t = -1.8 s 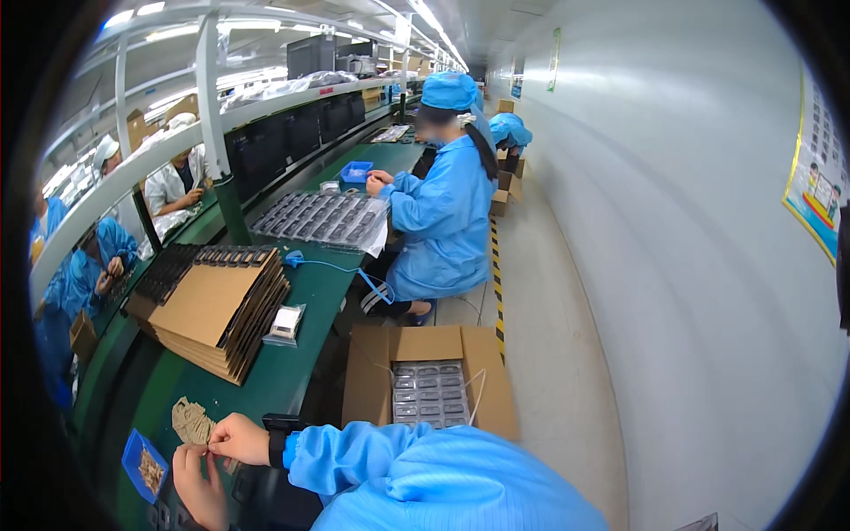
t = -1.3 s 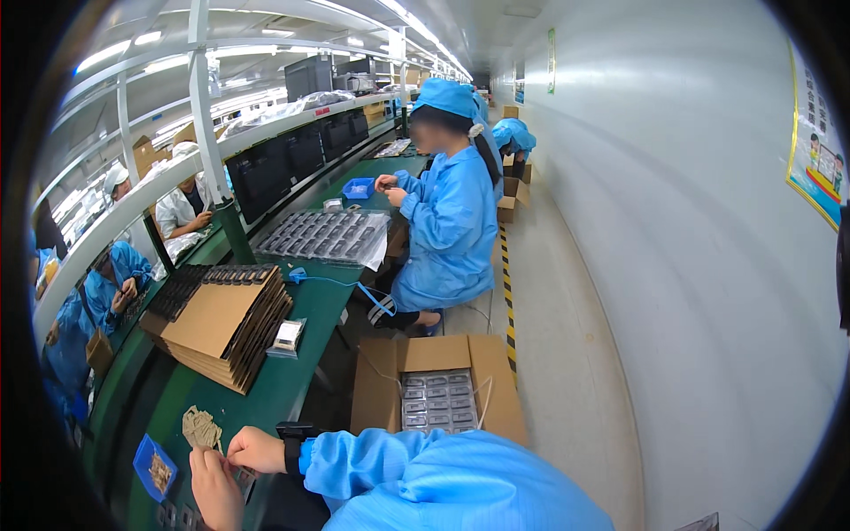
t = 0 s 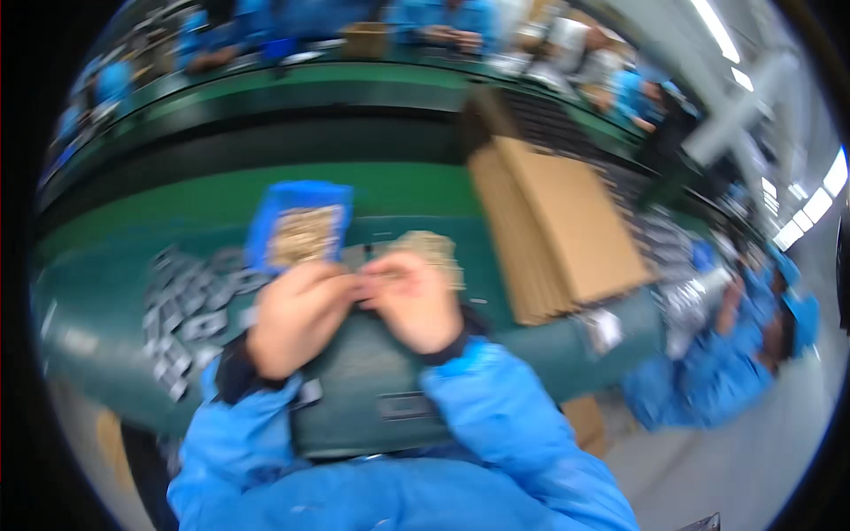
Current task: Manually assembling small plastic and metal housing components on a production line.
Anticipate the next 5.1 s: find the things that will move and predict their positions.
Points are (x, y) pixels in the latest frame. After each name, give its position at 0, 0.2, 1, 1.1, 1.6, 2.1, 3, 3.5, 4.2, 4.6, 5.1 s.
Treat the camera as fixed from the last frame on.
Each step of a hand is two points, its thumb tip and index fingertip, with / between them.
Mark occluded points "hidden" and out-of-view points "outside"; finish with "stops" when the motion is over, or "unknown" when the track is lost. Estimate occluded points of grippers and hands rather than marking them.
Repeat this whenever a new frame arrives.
adhesive frame with tan backing: (361, 281) (310, 268) (294, 275) (291, 276) (283, 280) (300, 277) (334, 271) (312, 295) (320, 299) (310, 294) (303, 288)
left hand: (344, 296)/(348, 279) (302, 292)/(305, 286) (264, 278)/(269, 255) (261, 279)/(258, 244) (273, 296)/(270, 254) (229, 251)/(232, 244) (255, 243)/(250, 244) (253, 250)/(246, 249) (317, 340)/(304, 275) (309, 325)/(295, 270) (291, 320)/(282, 264)
right hand: (364, 286)/(363, 269) (320, 290)/(325, 275) (296, 320)/(305, 309) (298, 312)/(306, 298) (309, 308)/(319, 298) (320, 269)/(330, 265) (356, 268)/(352, 257) (331, 288)/(330, 283) (335, 282)/(333, 282) (331, 289)/(332, 278) (320, 314)/(321, 276)

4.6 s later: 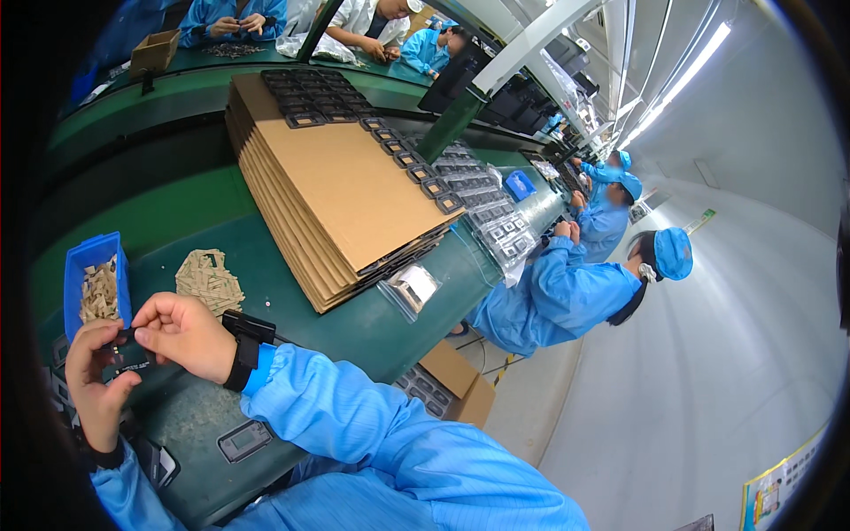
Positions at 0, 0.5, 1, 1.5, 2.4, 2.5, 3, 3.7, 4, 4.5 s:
adhesive frame with tan backing: (129, 350) (118, 347) (242, 415) (269, 374) (256, 414) (254, 418) (248, 435) (246, 434) (241, 432) (242, 427)
left hand: (140, 384)/(111, 330) (123, 385)/(98, 329) (227, 482)/(195, 447) (257, 470)/(225, 426) (246, 467)/(225, 423) (248, 467)/(218, 422) (251, 470)/(234, 442) (248, 472)/(239, 447) (252, 468)/(244, 448) (217, 415)/(209, 420)
right hand: (142, 338)/(141, 326) (140, 369)/(127, 329) (266, 424)/(249, 396) (284, 403)/(275, 372) (275, 419)/(259, 396) (276, 422)/(258, 400) (270, 436)/(248, 416) (272, 435)/(243, 412) (267, 429)/(239, 404) (251, 404)/(264, 405)

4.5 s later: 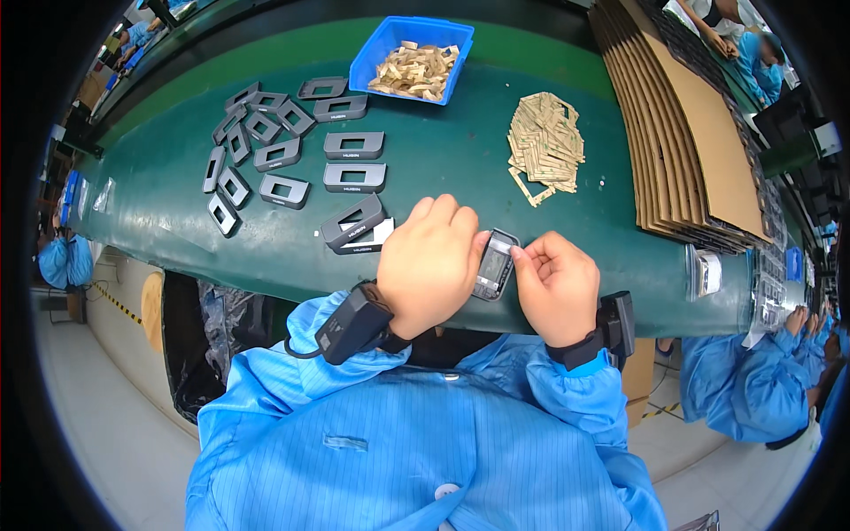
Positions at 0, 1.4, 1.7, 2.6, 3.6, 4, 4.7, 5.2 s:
gray plastic housing: (493, 265) (446, 96) (461, 88) (488, 97) (500, 106) (487, 122) (501, 129) (477, 100)
adhesive frame with tan backing: (493, 265) hidden hidden (492, 105) hidden hidden hidden (488, 110)
left hand: (479, 237)/(467, 235) (419, 88)/(406, 78) (428, 93)/(422, 84) (384, 71)/(386, 60) (480, 121)/(493, 95) (487, 121)/(489, 107) (488, 122)/(482, 95) (466, 110)/(467, 90)
right hand: (517, 253)/(529, 264) (466, 114)/(467, 105) (477, 127)/(479, 104) (512, 111)/(509, 96) (519, 128)/(513, 107) (520, 124)/(512, 110) (496, 126)/(502, 101) (489, 140)/(489, 91)

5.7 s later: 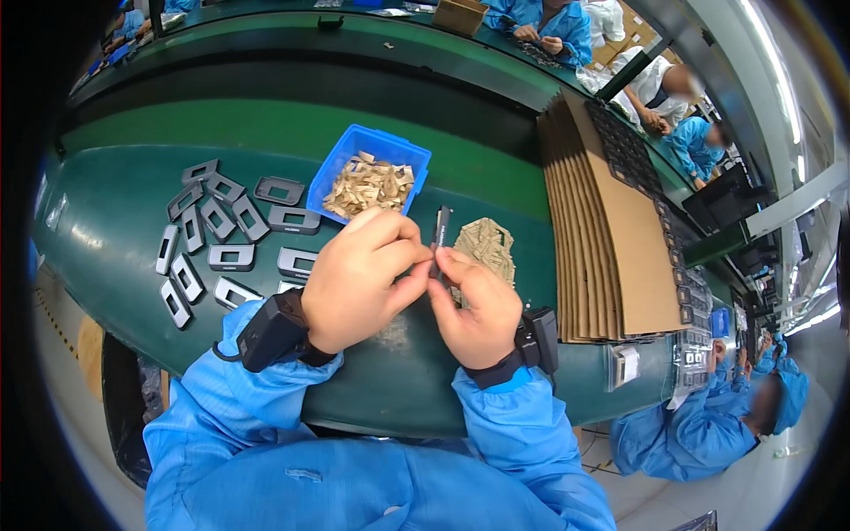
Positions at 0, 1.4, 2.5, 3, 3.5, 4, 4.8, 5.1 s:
gray plastic housing: (441, 242) (443, 274) (494, 417) (662, 234) (641, 199) hidden hidden hidden
gray plastic housing: (312, 348) (312, 348) (312, 348) (312, 348) (312, 348) (319, 342) (376, 344) (376, 344)
silver-gray housing: (323, 362) (323, 362) (323, 362) (323, 362) (323, 362) (324, 360) (376, 366) (376, 366)
left hand: (421, 269)/(425, 257) (429, 268)/(437, 246) (473, 424)/(465, 404) (333, 392)/(346, 387) (330, 392)/(341, 382) (320, 373)/(328, 346) (444, 309)/(454, 291) (447, 247)/(450, 235)
right hand: (428, 280)/(438, 252) (457, 269)/(455, 252) (495, 432)/(491, 426) (668, 248)/(668, 241) (650, 209)/(648, 204) (595, 273)/(596, 263) (513, 257)/(512, 252) (508, 274)/(507, 269)

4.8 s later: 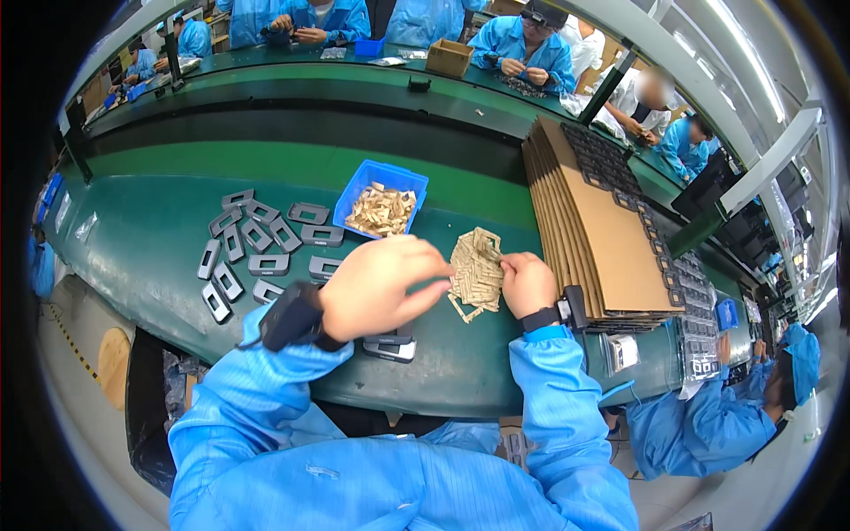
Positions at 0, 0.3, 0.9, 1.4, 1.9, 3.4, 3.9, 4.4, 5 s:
adhesive frame with tan backing: (489, 252) (486, 261) (441, 237) (440, 265) (443, 265) (441, 250) (441, 259) stops
left hand: (439, 290)/(446, 275) (441, 248)/(443, 240) (416, 241)/(423, 226) (430, 266)/(432, 252) (429, 271)/(426, 261) (388, 221)/(389, 208) (420, 266)/(422, 258) (423, 260)/(426, 259) (374, 217)/(371, 209)
right hand: (505, 263)/(503, 259) (500, 275)/(498, 271) (453, 237)/(466, 208) (447, 261)/(437, 254) (441, 266)/(438, 262) (454, 249)/(451, 251) (452, 252)/(446, 244) (440, 266)/(438, 254) (450, 256)/(446, 250)

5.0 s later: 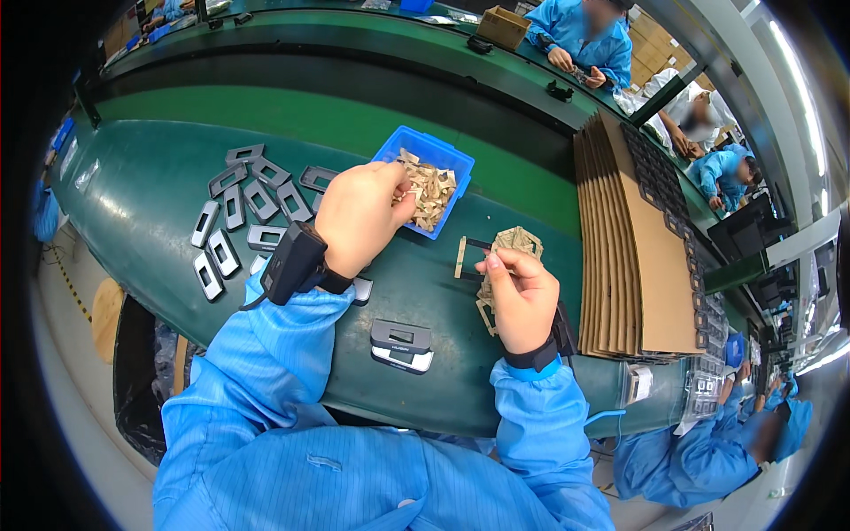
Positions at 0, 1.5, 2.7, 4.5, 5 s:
gray plastic housing: (401, 335) (401, 335) (402, 391) (421, 388) (508, 375)
adhesive frame with tan backing: (475, 260) (432, 422) (407, 391) (421, 388) (508, 373)
left hand: (405, 195)/(403, 186) (406, 420)/(425, 411) (378, 415)/(389, 373) (410, 363)/(408, 351) (394, 366)/(410, 340)
right hand: (488, 258)/(485, 249) (446, 443)/(454, 411) (430, 408)/(435, 390) (438, 373)/(453, 385) (534, 366)/(541, 371)

